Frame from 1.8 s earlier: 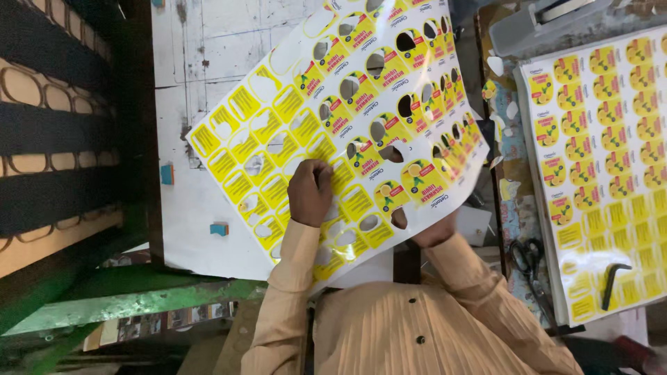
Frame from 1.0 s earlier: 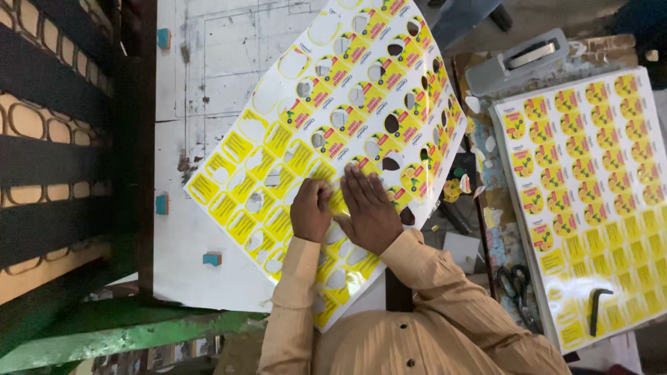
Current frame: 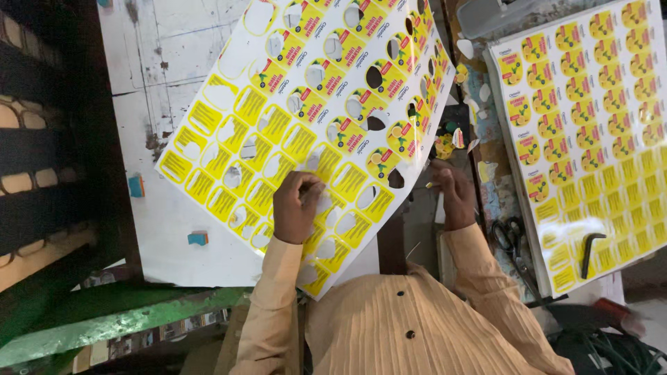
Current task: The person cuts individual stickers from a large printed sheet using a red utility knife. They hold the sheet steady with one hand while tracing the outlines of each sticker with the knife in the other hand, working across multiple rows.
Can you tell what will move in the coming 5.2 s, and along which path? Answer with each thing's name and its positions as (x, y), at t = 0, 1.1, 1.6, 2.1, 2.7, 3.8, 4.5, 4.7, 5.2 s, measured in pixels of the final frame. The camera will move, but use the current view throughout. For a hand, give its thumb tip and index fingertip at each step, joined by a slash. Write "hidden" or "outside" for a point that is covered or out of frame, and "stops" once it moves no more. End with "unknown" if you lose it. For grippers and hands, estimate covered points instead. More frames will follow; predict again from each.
left hand: (321, 186)/(314, 181) (336, 176)/(327, 177) (337, 173)/(333, 174) (330, 177)/(325, 179) (335, 172)/(329, 176) (325, 191)/(317, 185) (280, 180)/(274, 166) (287, 170)/(274, 148) (303, 162)/(268, 137)
right hand: (441, 167)/(436, 155) (391, 167)/(359, 169) (352, 194)/(344, 165) (345, 200)/(343, 165) (340, 215)/(344, 163) (332, 182)/(337, 173) (458, 154)/(449, 144) (476, 165)/(454, 142) (340, 142)/(303, 144)

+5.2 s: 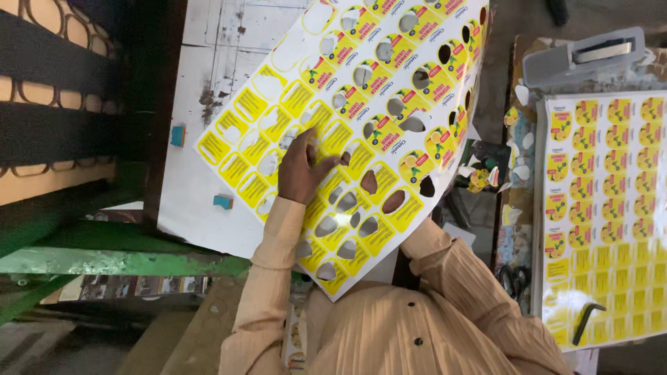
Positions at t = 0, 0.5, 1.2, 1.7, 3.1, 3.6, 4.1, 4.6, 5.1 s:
large yellow printed sticker sheet with cut-out holes: (354, 120) (360, 118) (362, 114) (360, 119) (354, 120) (352, 119) (357, 121) (357, 100) (360, 100)
left hand: (342, 157)/(316, 125) (332, 134)/(322, 134) (330, 135)/(326, 133) (334, 128)/(330, 126) (328, 160)/(320, 139) (288, 153)/(286, 138) (284, 139)/(265, 114) (299, 95)/(269, 94) (303, 90)/(279, 68)
right hand: (388, 147)/(350, 140) (402, 149)/(361, 145) (431, 171)/(455, 134) (323, 173)/(332, 121) (413, 140)/(412, 132) (470, 177)/(459, 170) (481, 169)/(473, 160) (377, 132)/(357, 132) (378, 118)/(354, 121)

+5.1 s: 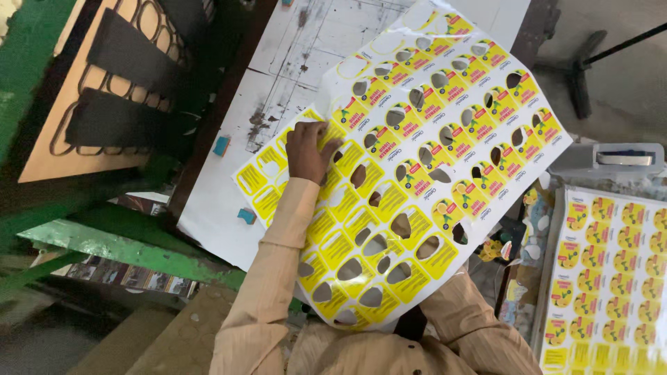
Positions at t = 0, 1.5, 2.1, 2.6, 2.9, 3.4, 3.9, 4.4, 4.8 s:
large yellow printed sticker sheet with cut-out holes: (396, 158) (396, 185) (352, 149) (360, 143) (363, 141) (385, 159) (461, 190) (460, 179) (440, 155)
left hand: (345, 138)/(329, 114) (334, 214)/(323, 182) (298, 179)/(294, 164) (295, 190)/(298, 174) (305, 207)/(311, 186) (352, 233)/(356, 204) (472, 314)/(474, 237) (494, 288)/(488, 226) (306, 155)/(260, 121)
right hand: (411, 181)/(387, 177) (418, 232)/(379, 220) (413, 271)/(400, 253) (430, 266)/(421, 252) (452, 239)/(450, 224) (495, 265)/(465, 240) (446, 268)/(439, 241) (444, 272)/(457, 249) (485, 283)/(494, 262)

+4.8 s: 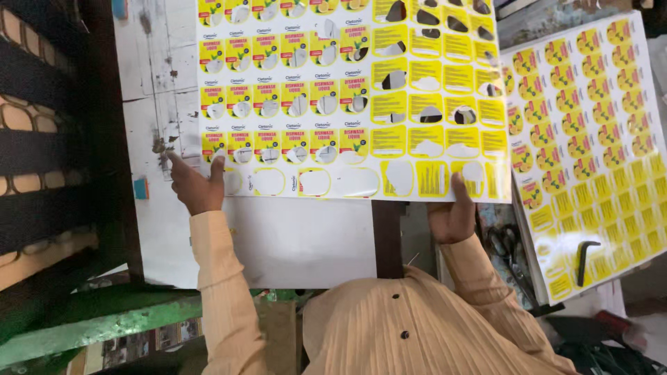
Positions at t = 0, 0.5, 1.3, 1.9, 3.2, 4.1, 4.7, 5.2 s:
large yellow printed sticker sheet with cut-out holes: (352, 78) (341, 86) (323, 135) (325, 122) (329, 142) (287, 89) (281, 97) (283, 101)
left hand: (229, 147)/(162, 136) (233, 159)/(178, 146) (169, 191)/(186, 168) (188, 170)/(184, 154) (193, 201)/(190, 186) (255, 220)/(241, 202) (215, 229)/(204, 212) (217, 233)/(214, 212)
right hand: (453, 178)/(453, 154) (440, 185)/(444, 166) (443, 191)/(445, 170) (468, 187)/(477, 165) (447, 180)/(460, 161) (380, 187)/(386, 154) (382, 196)/(379, 169) (391, 193)/(387, 172)

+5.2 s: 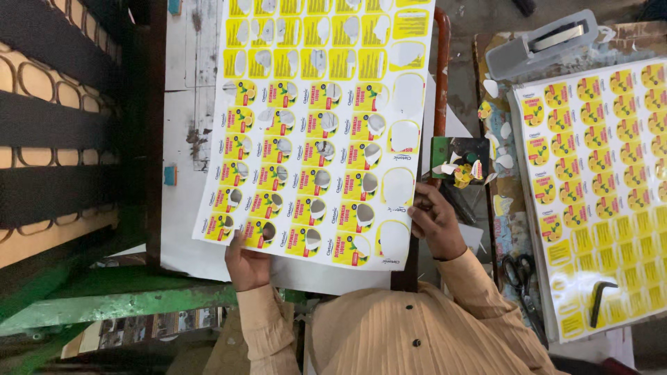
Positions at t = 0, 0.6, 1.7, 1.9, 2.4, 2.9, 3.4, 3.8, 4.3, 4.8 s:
large yellow printed sticker sheet with cut-out holes: (318, 109) (332, 110) (317, 104) (318, 110) (324, 115) (327, 111) (324, 109) (323, 109) (327, 108) (311, 104)
left hand: (238, 229)/(236, 208) (280, 198)/(303, 171) (282, 238)/(296, 215) (291, 261)/(302, 224) (310, 244)/(313, 235) (299, 237)/(291, 217) (283, 228)/(275, 207) (294, 233)/(287, 212) (309, 242)/(322, 243) (292, 255)/(299, 283)
right hand: (412, 211)/(410, 189) (437, 213)/(426, 191) (326, 221)/(324, 175) (330, 221)/(328, 182) (339, 206)/(331, 183) (337, 207)/(329, 186) (439, 186)/(452, 166) (431, 220)/(428, 209) (419, 228)/(419, 224) (446, 217)/(445, 212)

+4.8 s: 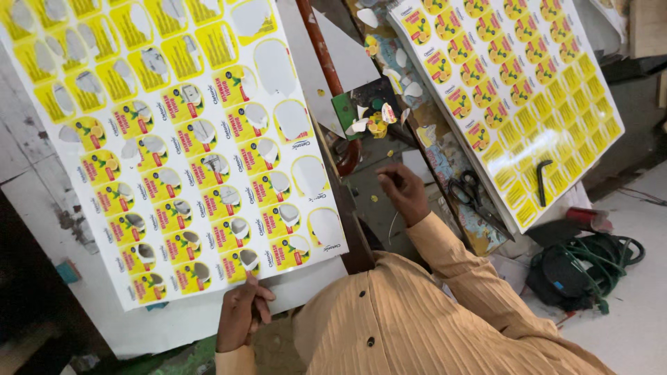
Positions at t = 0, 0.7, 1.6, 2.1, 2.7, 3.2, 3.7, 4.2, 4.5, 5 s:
large yellow printed sticker sheet with cut-out holes: (177, 125) (177, 125) (177, 125) (177, 125) (177, 125) (177, 125) (177, 125) (170, 120) stops
red utility knife: hidden hidden outside (321, 242) (260, 208) (255, 166) (241, 114) (252, 69) (246, 70) (253, 68)
left hand: (249, 278)/(269, 299) outside outside (313, 268)/(318, 255) (264, 223)/(257, 214) (253, 179)/(248, 167) (240, 120)/(235, 109) (252, 67)/(252, 54) (245, 65)/(248, 55) (248, 69)/(252, 59)
right hand: (376, 174)/(374, 169) (356, 157)/(353, 155) (377, 139)/(376, 134) (334, 217)/(330, 218) (318, 186)/(312, 159) (297, 130)/(294, 93) (266, 101)/(266, 52) (255, 68)/(237, 32) (241, 76)/(228, 36) (248, 70)/(236, 42)

